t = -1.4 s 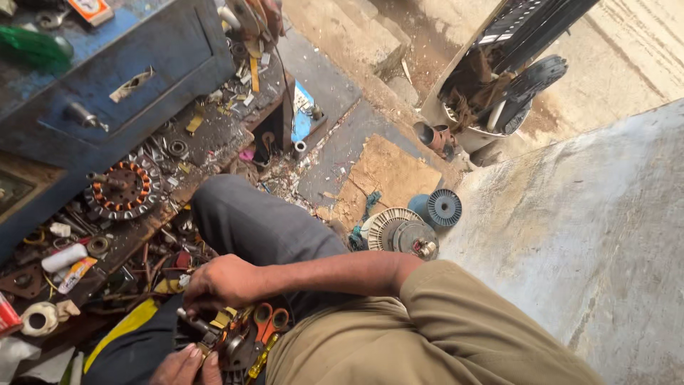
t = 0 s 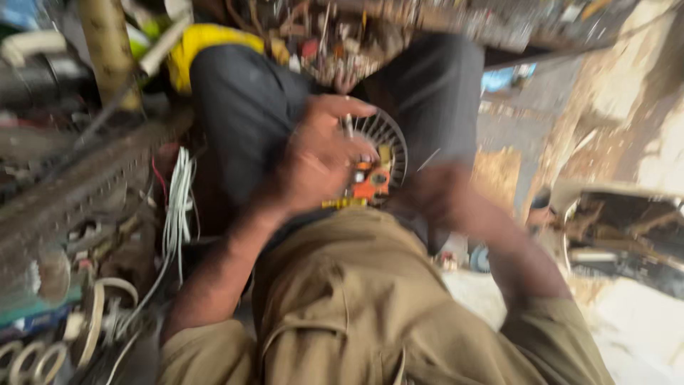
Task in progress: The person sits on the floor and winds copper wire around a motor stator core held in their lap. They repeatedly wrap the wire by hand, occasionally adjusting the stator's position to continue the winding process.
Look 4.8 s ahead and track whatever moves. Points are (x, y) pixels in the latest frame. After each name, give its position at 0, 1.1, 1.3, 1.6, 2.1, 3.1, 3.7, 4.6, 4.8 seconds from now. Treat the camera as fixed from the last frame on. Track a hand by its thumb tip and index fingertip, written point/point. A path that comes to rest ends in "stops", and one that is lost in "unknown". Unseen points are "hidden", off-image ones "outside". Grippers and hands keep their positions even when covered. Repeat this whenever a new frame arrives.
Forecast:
motor stator core with shaft: (361, 164) (352, 154) (359, 156) (348, 151) (348, 151) (364, 150) (367, 150) (357, 152) (360, 150)
thin copper wire: (427, 160) hidden hidden hidden (421, 64) hidden hidden (427, 86) (389, 51)
left hand: (359, 151)/(367, 147) (351, 126)/(350, 118) (365, 169)/(367, 154) (366, 128)/(363, 119) (368, 118)/(358, 108) (368, 136)/(366, 131) (370, 136)/(368, 131) (366, 175)/(368, 163) (365, 159)/(362, 151)
right hand: (395, 178)/(393, 173) (385, 186)/(384, 182) (390, 128)/(390, 122) (377, 162)/(386, 160) (373, 133)/(384, 124) (375, 107)/(379, 97) (383, 96)/(386, 87) (404, 164)/(407, 154) (377, 107)/(375, 101)

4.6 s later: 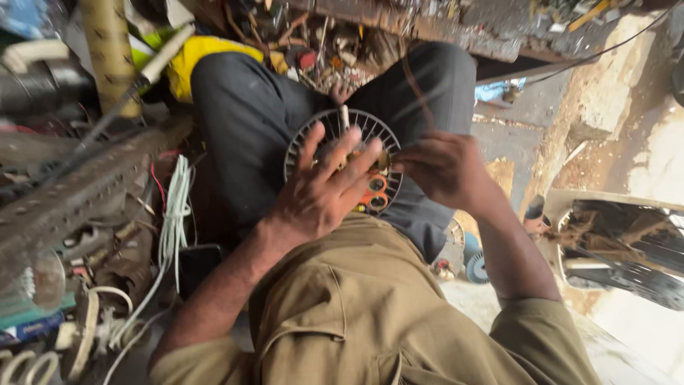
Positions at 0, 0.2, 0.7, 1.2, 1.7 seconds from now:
thin copper wire: (420, 98) (384, 66) (424, 93) (409, 100) (393, 107)
left hand: (361, 184)/(363, 173) (360, 168)/(357, 160) (347, 176)/(351, 167) (333, 153)/(344, 148) (346, 194)/(348, 180)
right hand: (398, 174)/(401, 164) (372, 118)/(370, 112) (384, 174)/(383, 169) (366, 204)/(360, 196) (368, 163)/(366, 156)

